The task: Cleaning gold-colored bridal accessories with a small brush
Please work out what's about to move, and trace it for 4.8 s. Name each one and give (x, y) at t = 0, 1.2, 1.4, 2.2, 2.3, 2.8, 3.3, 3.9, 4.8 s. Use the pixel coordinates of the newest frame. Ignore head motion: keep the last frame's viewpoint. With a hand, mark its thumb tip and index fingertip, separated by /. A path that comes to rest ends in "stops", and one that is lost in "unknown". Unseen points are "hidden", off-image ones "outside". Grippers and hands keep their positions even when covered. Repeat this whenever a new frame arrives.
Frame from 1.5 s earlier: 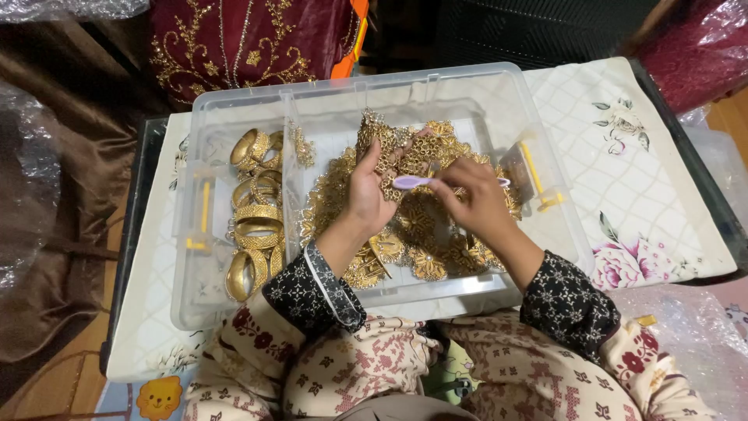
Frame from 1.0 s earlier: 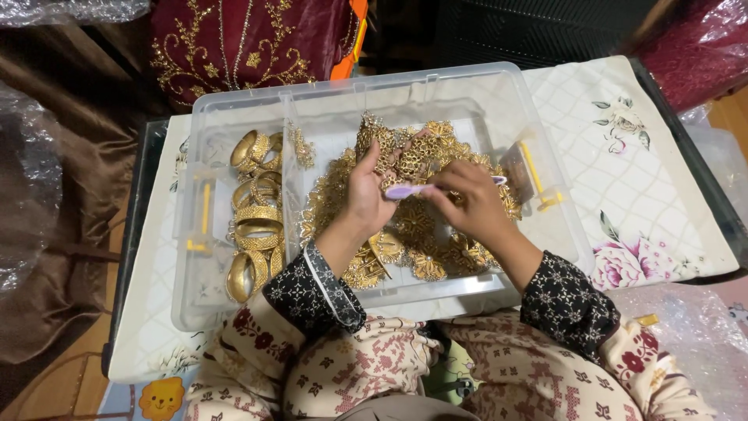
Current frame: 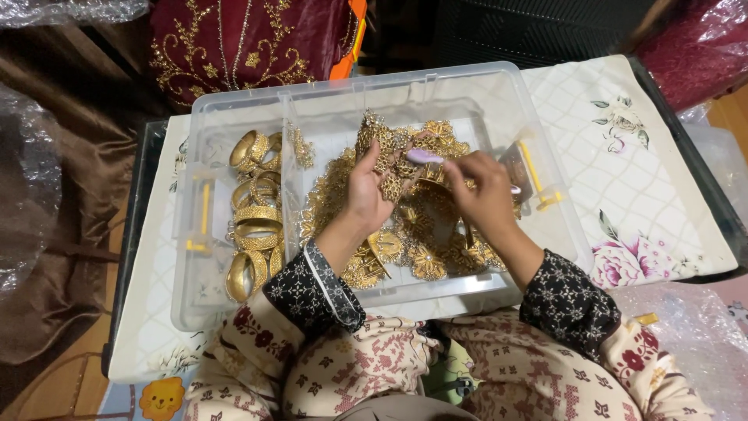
purple and white toothbrush: (463, 171) (472, 173) (479, 173) (462, 190) (475, 182) (466, 178) (485, 168) (477, 172) (473, 171)
jeweled gold floral ornament: (390, 152) (419, 155) (423, 151) (411, 156) (414, 156) (393, 144) (401, 149) stops
left hand: (374, 144)/(386, 145) (424, 181)/(404, 157) (418, 177)/(408, 151) (421, 166)/(386, 160) (428, 162)/(390, 156) (414, 160)/(387, 152) (428, 163)/(394, 140) (416, 161)/(398, 135) (418, 158)/(380, 139)
right hand: (444, 168)/(448, 172) (441, 172)/(446, 177) (455, 170)/(457, 169) (442, 186)/(436, 169) (445, 169)/(446, 153) (441, 176)/(456, 182) (466, 155)/(473, 175) (451, 163)/(465, 177) (455, 159)/(463, 178)

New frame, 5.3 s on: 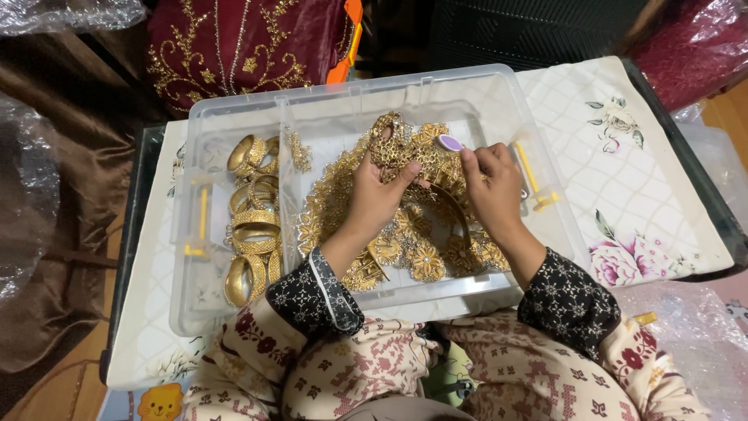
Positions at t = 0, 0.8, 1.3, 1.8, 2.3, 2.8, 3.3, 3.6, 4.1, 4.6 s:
purple and white toothbrush: (483, 166) (467, 174) (467, 173) (469, 172) (465, 175) (473, 170) (471, 171) (469, 172) (467, 173) (480, 165)
left hand: (414, 159)/(374, 145) (413, 160)/(373, 148) (420, 157)/(376, 146) (410, 160)/(387, 137) (409, 163)/(383, 136) (410, 161)/(388, 134) (410, 160)/(381, 138) (416, 155)/(373, 143) (414, 156)/(374, 146) (415, 158)/(388, 131)
right hand: (465, 151)/(469, 176) (443, 167)/(452, 178) (446, 163)/(456, 180) (447, 161)/(455, 180) (442, 169)/(452, 179) (456, 156)/(459, 178) (451, 160)/(457, 181) (451, 160)/(456, 182) (446, 165)/(452, 173) (463, 151)/(467, 168)

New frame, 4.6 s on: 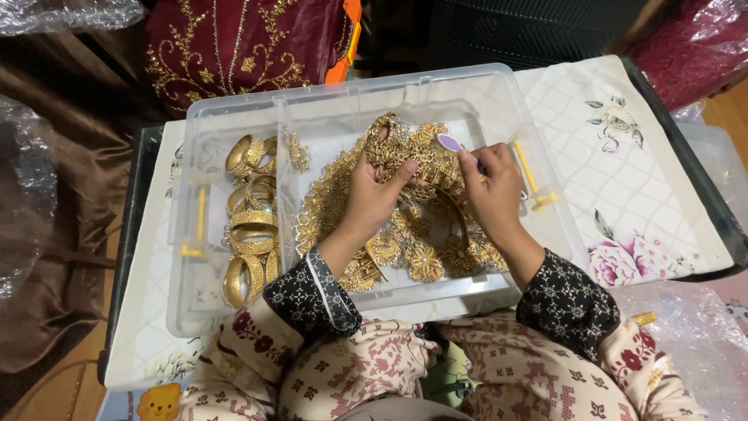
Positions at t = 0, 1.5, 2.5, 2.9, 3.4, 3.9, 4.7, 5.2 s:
purple and white toothbrush: (480, 166) (476, 166) (466, 170) (469, 169) (457, 179) (470, 170) (450, 185) (448, 187)
jeweled gold floral ornament: (402, 151) (401, 150) (392, 147) (393, 148) (381, 146) (378, 153) stops
left hand: (415, 158)/(388, 132) (409, 159)/(384, 136) (409, 161)/(386, 131) (414, 156)/(390, 127) (398, 151)/(378, 151) (390, 149)/(368, 162) (387, 145)/(361, 160) (384, 147)/(359, 162)
right hand: (463, 151)/(467, 169) (462, 152)/(464, 174) (447, 162)/(456, 180) (450, 155)/(458, 179) (435, 180)/(447, 184) (443, 168)/(459, 170) (423, 194)/(439, 186) (420, 193)/(438, 192)

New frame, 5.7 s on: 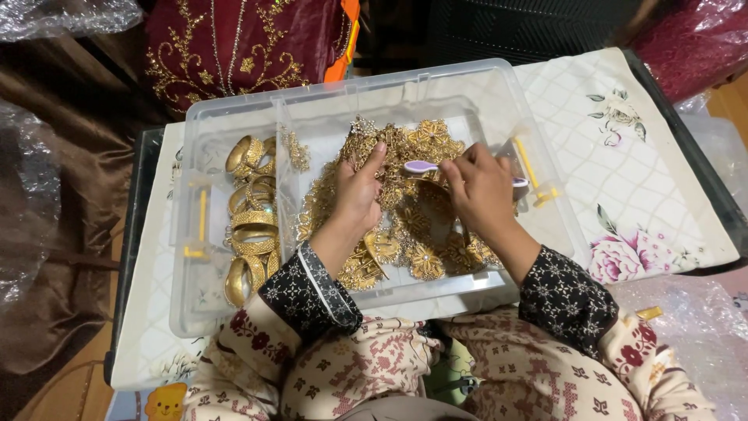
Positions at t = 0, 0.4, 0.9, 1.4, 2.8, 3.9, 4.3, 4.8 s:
jeweled gold floral ornament: (374, 152) (376, 152) (375, 150) (376, 147) (419, 175) (422, 163) (417, 164) (412, 162)
left hand: (384, 144)/(362, 157) (385, 145)/(358, 160) (387, 146)/(361, 159) (388, 147)/(367, 158) (430, 193)/(415, 168) (424, 180)/(415, 150) (422, 174)/(416, 147) (420, 167)/(417, 137)
right hand: (443, 163)/(453, 180) (450, 157)/(463, 173) (434, 163)/(451, 177) (444, 162)/(454, 165) (426, 176)/(449, 154) (452, 159)/(452, 168) (466, 152)/(453, 157) (462, 149)/(458, 167)

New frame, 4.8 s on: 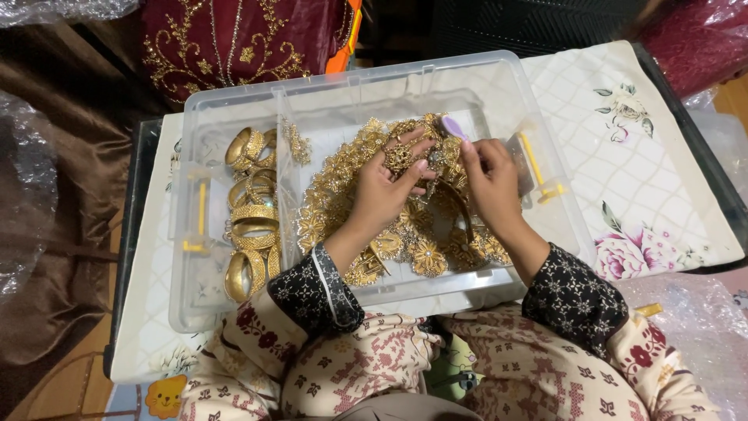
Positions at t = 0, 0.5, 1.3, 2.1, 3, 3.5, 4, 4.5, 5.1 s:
purple and white toothbrush: (479, 161) (476, 164) (470, 166) (484, 160) (461, 175) (460, 171) (437, 196) (444, 232) (444, 232)
jeweled gold floral ornament: (415, 156) (414, 154) (412, 153) (413, 154) (417, 176) (414, 180) (396, 168) (416, 169) (441, 179)
left hand: (423, 161)/(420, 130) (422, 161)/(419, 129) (420, 159)/(417, 126) (421, 160)/(419, 128) (444, 194)/(445, 174) (421, 172)/(428, 165) (411, 157)/(420, 159) (421, 171)/(424, 164) (442, 214)/(444, 175)
right hand: (466, 142)/(462, 161) (463, 149)/(456, 165) (456, 149)/(452, 165) (477, 144)/(457, 161) (442, 152)/(422, 160) (433, 171)/(430, 164) (435, 215)/(435, 205) (438, 162)/(433, 146) (415, 199)/(450, 122)

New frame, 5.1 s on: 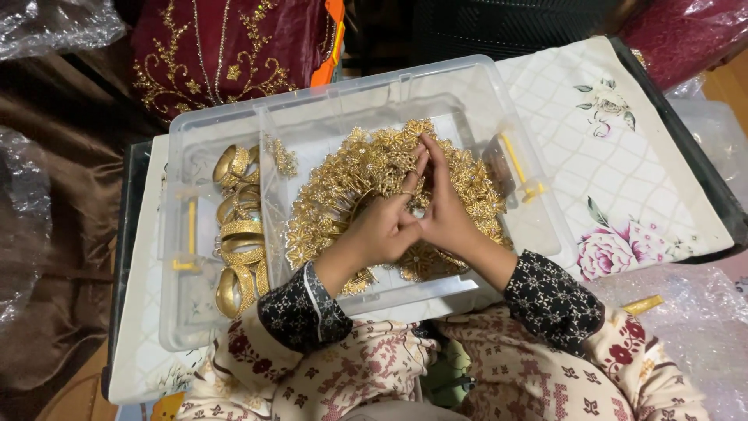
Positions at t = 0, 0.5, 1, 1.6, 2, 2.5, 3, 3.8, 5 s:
jeweled gold floral ornament: (421, 187) (410, 174) (402, 206) (389, 206) (383, 201) (406, 195) (429, 167) (438, 164) (447, 160)
left hand: (424, 222)/(425, 182) (399, 178)/(392, 172) (368, 156)/(381, 143) (379, 172)/(391, 171) (365, 159)/(376, 153) (380, 156)/(381, 129) (415, 206)/(402, 211) (416, 205)/(413, 193) (411, 193)/(409, 174)
right hand: (398, 208)/(424, 131) (419, 186)/(413, 201) (405, 190)/(394, 218) (393, 211)/(391, 181) (392, 212)/(388, 208) (416, 151)/(390, 146) (449, 133)/(426, 115) (472, 129)/(447, 114) (475, 126)/(449, 110)

